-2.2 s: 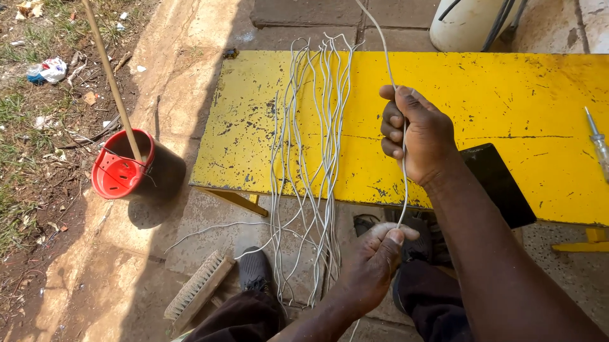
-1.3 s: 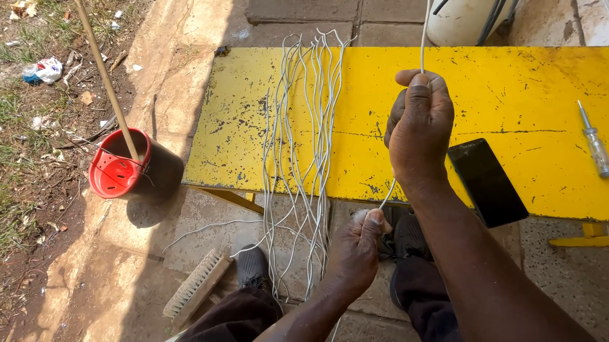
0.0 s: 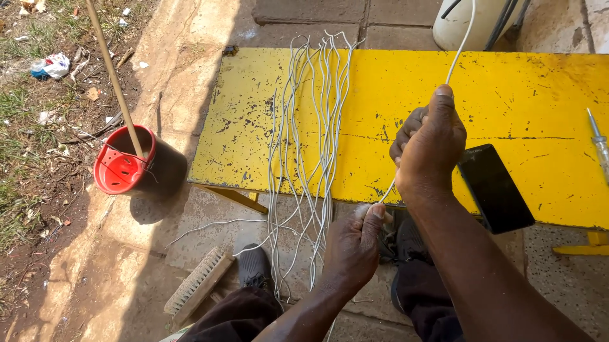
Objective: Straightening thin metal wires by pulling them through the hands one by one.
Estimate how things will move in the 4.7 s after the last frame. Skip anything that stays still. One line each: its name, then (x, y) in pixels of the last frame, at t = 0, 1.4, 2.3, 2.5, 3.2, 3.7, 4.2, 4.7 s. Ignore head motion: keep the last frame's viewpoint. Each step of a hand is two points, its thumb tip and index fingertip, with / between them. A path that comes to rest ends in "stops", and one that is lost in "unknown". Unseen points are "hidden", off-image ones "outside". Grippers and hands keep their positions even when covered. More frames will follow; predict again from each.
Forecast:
thin metal wire: (392, 184) (408, 180) (388, 181) (389, 180) (401, 182) (402, 184) stops
left hand: (378, 207)/(389, 224) (392, 225)/(403, 211) (386, 207)/(403, 207) (387, 207)/(401, 204) (397, 212)/(411, 193) (399, 218)/(410, 195) (391, 212)/(405, 200) (395, 212)/(409, 198)
right hand: (448, 91)/(430, 130) (451, 87)/(436, 117) (407, 89)/(388, 118) (408, 97)/(383, 107) (432, 83)/(418, 129) (408, 94)/(409, 134) (417, 90)/(398, 97) (420, 81)/(406, 111)

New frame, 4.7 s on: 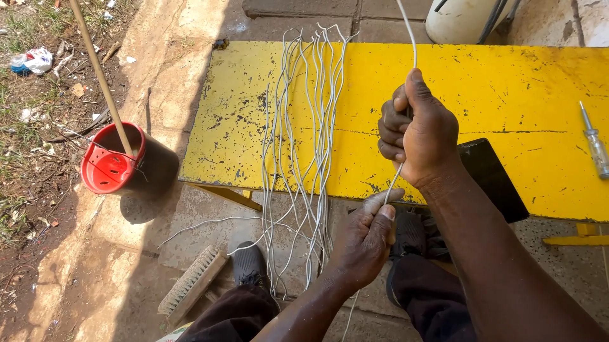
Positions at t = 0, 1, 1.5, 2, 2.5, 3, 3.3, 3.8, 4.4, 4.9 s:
thin metal wire: (393, 181) (411, 190) (407, 183) (392, 190) (401, 189) (406, 191) (387, 196) (389, 193) (381, 191) (394, 191)
left hand: (390, 207)/(404, 193) (401, 222)/(410, 244) (393, 213)/(404, 238) (391, 212)/(408, 229) (393, 217)/(406, 225) (398, 221)/(410, 230) (390, 215)/(406, 225) (392, 213)/(406, 221) (383, 203)/(398, 204) (382, 212)/(399, 245)
right hand: (415, 74)/(401, 105) (418, 79)/(417, 112) (437, 72)/(425, 113) (389, 99)/(373, 103) (435, 79)/(412, 96) (422, 82)/(398, 89) (399, 94)/(376, 97) (403, 94)/(383, 99) (425, 99)/(399, 98) (434, 90)/(409, 91)

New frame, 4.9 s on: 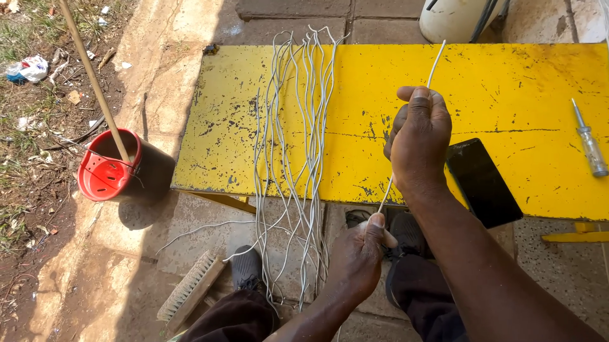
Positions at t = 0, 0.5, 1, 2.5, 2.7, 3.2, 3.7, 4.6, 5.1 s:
thin metal wire: (386, 194) (387, 203) (383, 201) (401, 209) (399, 206) (395, 207) (387, 201) (386, 207) (401, 211)
left hand: (375, 215)/(394, 248) (384, 223)/(404, 260) (384, 218)/(399, 215) (407, 241)/(413, 212) (402, 239)/(411, 217) (393, 225)/(410, 230) (382, 212)/(383, 245) (376, 216)/(399, 241) (405, 235)/(418, 223)
right hand: (423, 92)/(399, 94) (389, 97)/(370, 105) (402, 118)/(382, 91) (368, 119)/(373, 142) (384, 113)/(386, 131) (385, 103)/(379, 127) (387, 96)/(394, 135) (401, 90)/(385, 109) (398, 91)/(395, 128)

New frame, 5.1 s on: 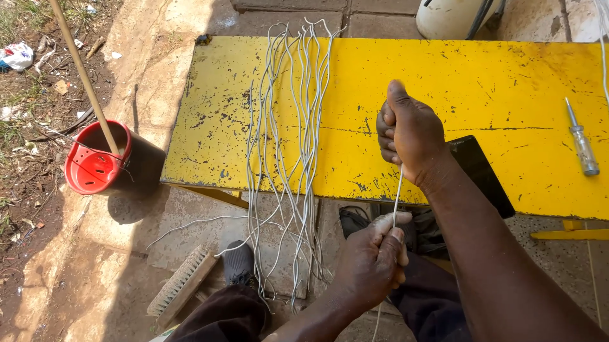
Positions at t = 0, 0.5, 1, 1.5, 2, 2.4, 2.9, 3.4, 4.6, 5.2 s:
thin metal wire: (396, 206) (383, 198) (375, 192) (375, 198) (387, 200) (381, 200) (394, 205) (381, 205) stops
left hand: (399, 230)/(413, 218) (376, 208)/(395, 235) (367, 199)/(369, 235) (379, 211)/(394, 231) (392, 219)/(406, 218) (387, 220)/(404, 215) (388, 219)/(392, 256) (382, 220)/(381, 252) (378, 220)/(376, 250) (377, 223)/(374, 254)
right hand: (396, 84)/(391, 123) (383, 85)/(381, 124) (374, 85)/(382, 130) (375, 84)/(384, 130) (389, 81)/(395, 123) (389, 80)/(389, 125) (421, 72)/(410, 120) (431, 72)/(404, 114) (410, 84)/(388, 116) (411, 85)/(390, 121)

